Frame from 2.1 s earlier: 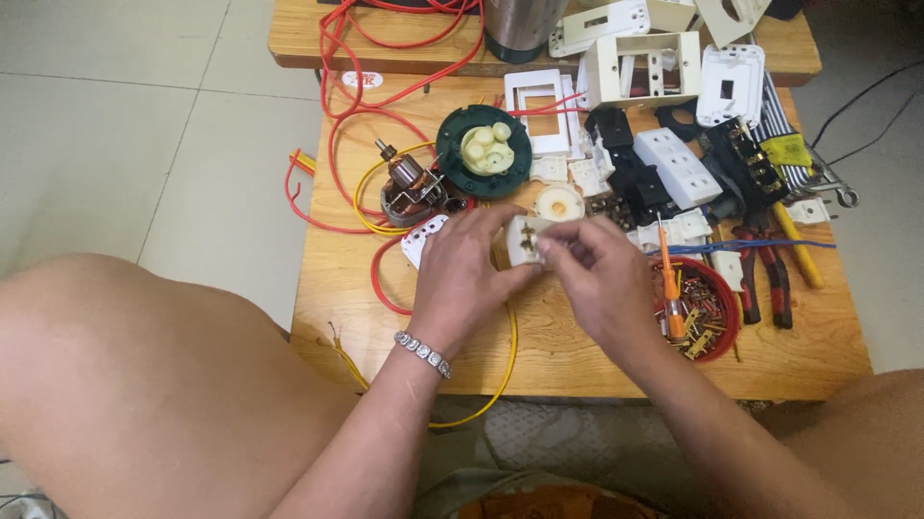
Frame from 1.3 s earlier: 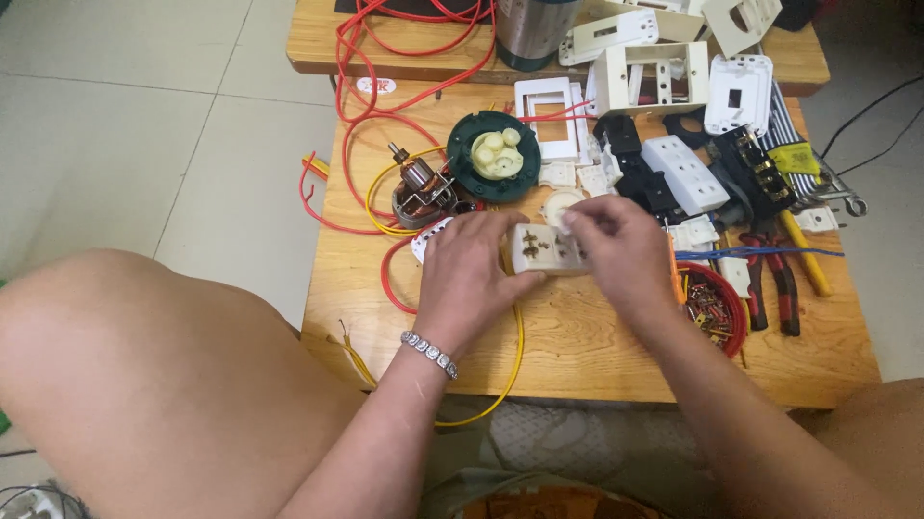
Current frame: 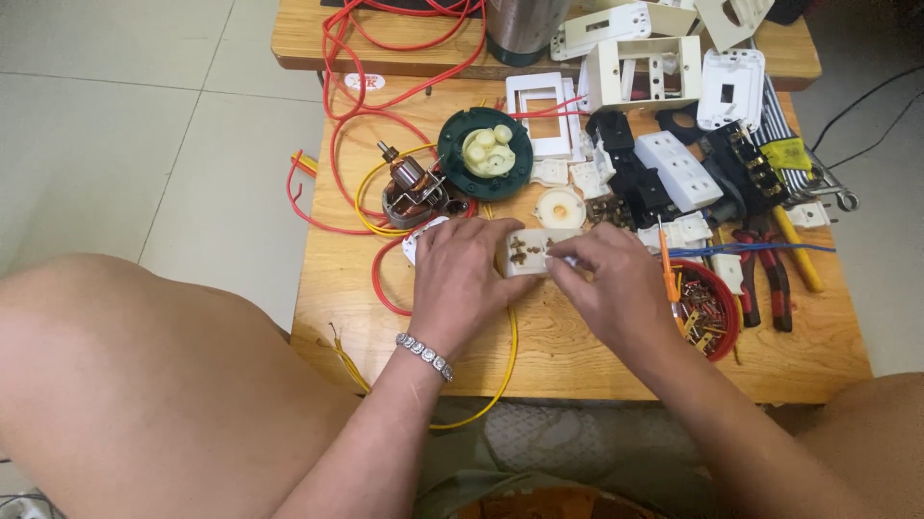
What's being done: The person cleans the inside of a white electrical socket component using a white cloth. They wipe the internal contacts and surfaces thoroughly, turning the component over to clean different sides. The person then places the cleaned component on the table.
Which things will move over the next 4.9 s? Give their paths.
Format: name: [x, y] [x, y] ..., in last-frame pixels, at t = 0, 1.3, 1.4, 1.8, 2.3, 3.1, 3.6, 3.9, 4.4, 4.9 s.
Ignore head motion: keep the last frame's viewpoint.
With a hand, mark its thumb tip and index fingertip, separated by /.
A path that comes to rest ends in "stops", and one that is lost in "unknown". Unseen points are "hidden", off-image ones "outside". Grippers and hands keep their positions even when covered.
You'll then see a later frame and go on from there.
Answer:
small white cloth: [564, 262] [589, 270] [574, 270] [584, 265] [574, 261] [574, 259] [580, 273] [595, 230] [562, 229] [577, 228]
left hand: [529, 281]/[517, 226] [526, 284]/[514, 232] [528, 283]/[516, 232] [524, 285]/[511, 235] [521, 289]/[510, 237] [521, 284]/[511, 233] [523, 285]/[513, 234] [509, 279]/[515, 223] [515, 279]/[520, 224] [518, 284]/[517, 228]
right hand: [555, 263]/[557, 258] [586, 273]/[587, 264] [571, 273]/[570, 266] [582, 269]/[584, 262] [570, 268]/[573, 263] [569, 264]/[572, 255] [573, 275]/[582, 273] [598, 234]/[603, 228] [561, 229]/[570, 224] [571, 235]/[578, 233]

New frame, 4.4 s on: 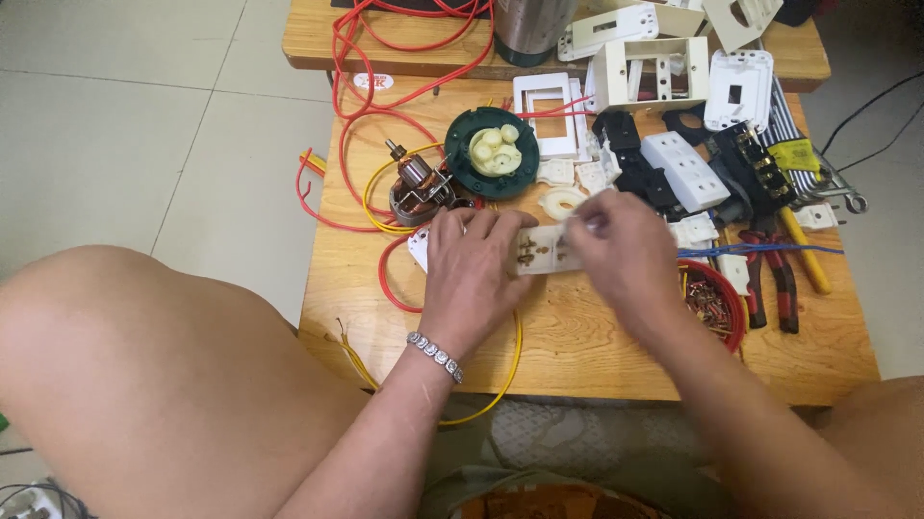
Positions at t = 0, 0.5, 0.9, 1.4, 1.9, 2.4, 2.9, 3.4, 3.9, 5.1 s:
off-white rectangular socket casing: [547, 249] [549, 251] [553, 245] [542, 188] [527, 215] [519, 217] [526, 215] [508, 208] [506, 201] [515, 209]
small white cloth: [570, 228] [585, 228] [607, 226] [637, 181] [568, 208] [547, 214] [570, 212] [574, 221] [571, 245] [576, 214]
left hand: [523, 278]/[529, 222] [526, 283]/[525, 227] [527, 279]/[520, 221] [521, 200]/[501, 201] [540, 227]/[503, 208] [540, 233]/[501, 206] [537, 226]/[501, 196] [491, 191]/[500, 197] [495, 202]/[502, 191] [495, 203]/[519, 205]
right hand: [569, 228]/[578, 223] [579, 234]/[586, 233] [610, 229]/[612, 221] [649, 177]/[645, 176] [575, 209]/[579, 201] [554, 217]/[556, 212] [575, 217]/[583, 212] [579, 212]/[582, 205] [568, 228]/[578, 227] [586, 216]/[595, 204]

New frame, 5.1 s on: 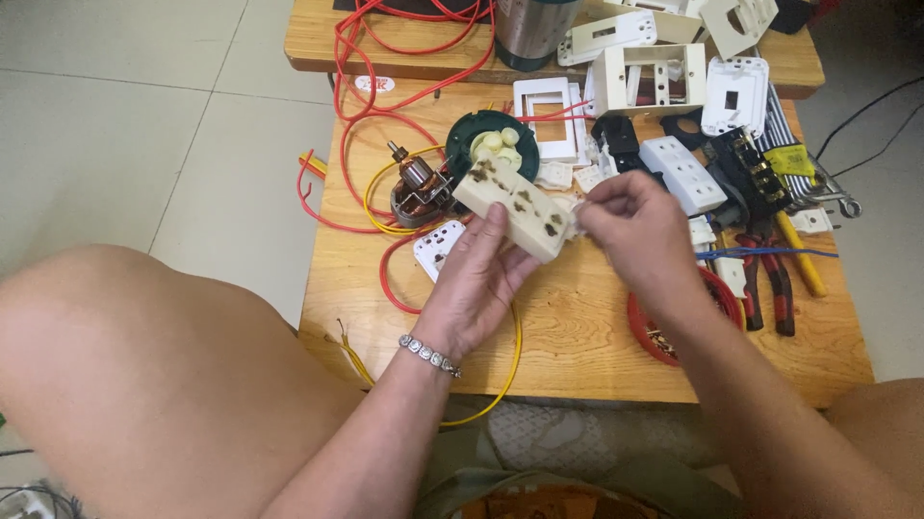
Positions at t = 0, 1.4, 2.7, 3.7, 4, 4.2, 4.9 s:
off-white rectangular socket casing: [513, 209] [534, 244] [575, 232] [575, 244] [575, 249] [581, 258] [572, 262]
small white cloth: [573, 215] [532, 226] [578, 184] [573, 225] [572, 245] [572, 233] [566, 242]
left hand: [493, 204]/[517, 206] [513, 207]/[544, 222] [573, 239]/[548, 198] [603, 272]/[575, 208] [600, 280]/[576, 208] [603, 290]/[572, 220] [591, 287]/[566, 220]
right hand: [583, 217]/[592, 204] [529, 229]/[534, 213] [584, 197]/[582, 183] [581, 235]/[574, 213] [582, 260]/[575, 241] [580, 238]/[573, 224] [576, 254]/[573, 241]

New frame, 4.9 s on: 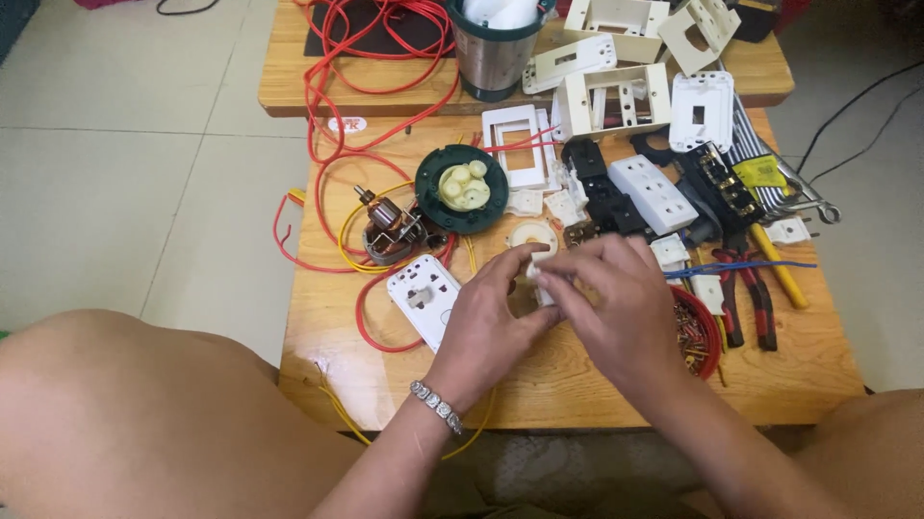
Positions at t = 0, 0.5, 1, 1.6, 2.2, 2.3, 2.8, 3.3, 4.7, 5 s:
off-white rectangular socket casing: [543, 287] [545, 283] [549, 287] [549, 292] [550, 283] [548, 281] [547, 281] [543, 278] [503, 266] [495, 262]
small white cloth: [534, 268] [533, 254] [536, 256] [539, 272] [543, 292] [542, 306] [541, 302] [539, 295] [523, 247] [522, 245]
left hand: [562, 312]/[535, 244] [568, 313]/[534, 246] [562, 315]/[540, 249] [567, 324]/[546, 256] [554, 329]/[543, 260] [551, 330]/[544, 257] [556, 323]/[543, 255] [550, 319]/[537, 252] [508, 291]/[506, 252] [500, 288]/[495, 252]
right hand: [545, 279]/[541, 267] [542, 258]/[542, 250] [546, 261]/[541, 250] [551, 279]/[545, 267] [557, 295]/[552, 286] [558, 311]/[547, 300] [555, 307]/[548, 295] [555, 299]/[550, 289] [524, 246]/[527, 237] [528, 261]/[524, 235]

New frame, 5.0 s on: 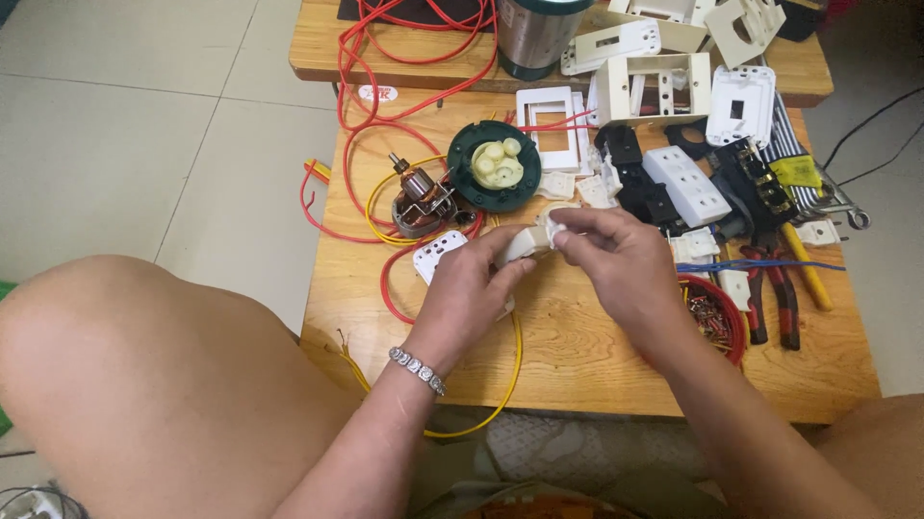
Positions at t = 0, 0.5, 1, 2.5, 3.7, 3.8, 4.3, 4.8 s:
off-white rectangular socket casing: [525, 242] [526, 242] [533, 241] [549, 234] [536, 260] [544, 253] [548, 248] [533, 255]
small white cloth: [553, 228] [548, 226] [563, 219] [577, 199] [527, 247] [548, 237] [567, 225] [546, 247]
left hand: [529, 268]/[525, 233] [525, 266]/[524, 230] [522, 267]/[521, 231] [550, 268]/[547, 237] [557, 272]/[554, 259] [559, 277]/[557, 256] [550, 275]/[548, 256] [555, 275]/[543, 253]
right hand: [558, 244]/[555, 218] [551, 232]/[550, 217] [560, 225]/[563, 214] [582, 206]/[588, 183] [538, 256]/[531, 240] [557, 242]/[553, 224] [573, 229]/[572, 217] [553, 249]/[555, 235]

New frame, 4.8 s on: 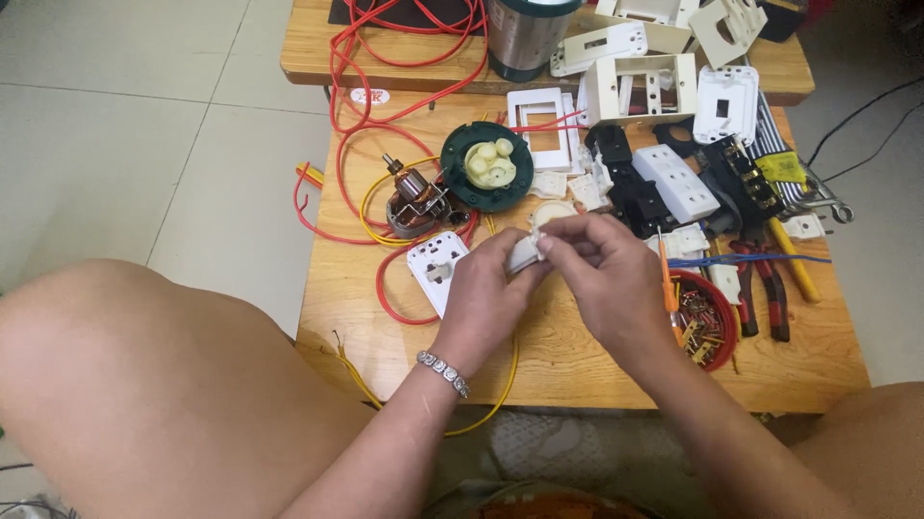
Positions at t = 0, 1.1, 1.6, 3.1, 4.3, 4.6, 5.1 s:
off-white rectangular socket casing: [527, 252] [536, 247] [535, 237] [562, 256] [532, 248] [526, 247] [524, 249]
small white cloth: [540, 244] [567, 226] [593, 213] [581, 182] [533, 238] [545, 222] [536, 233]
left hand: [550, 271]/[538, 250] [540, 269]/[527, 259] [528, 237]/[517, 210] [543, 236]/[560, 240] [512, 216]/[533, 230] [516, 226]/[514, 212] [492, 215]/[507, 202]
right hand: [547, 245]/[549, 231] [572, 232]/[573, 227] [599, 204]/[584, 206] [594, 170]/[585, 172] [548, 246]/[545, 228] [546, 226]/[547, 213] [533, 238]/[537, 224]

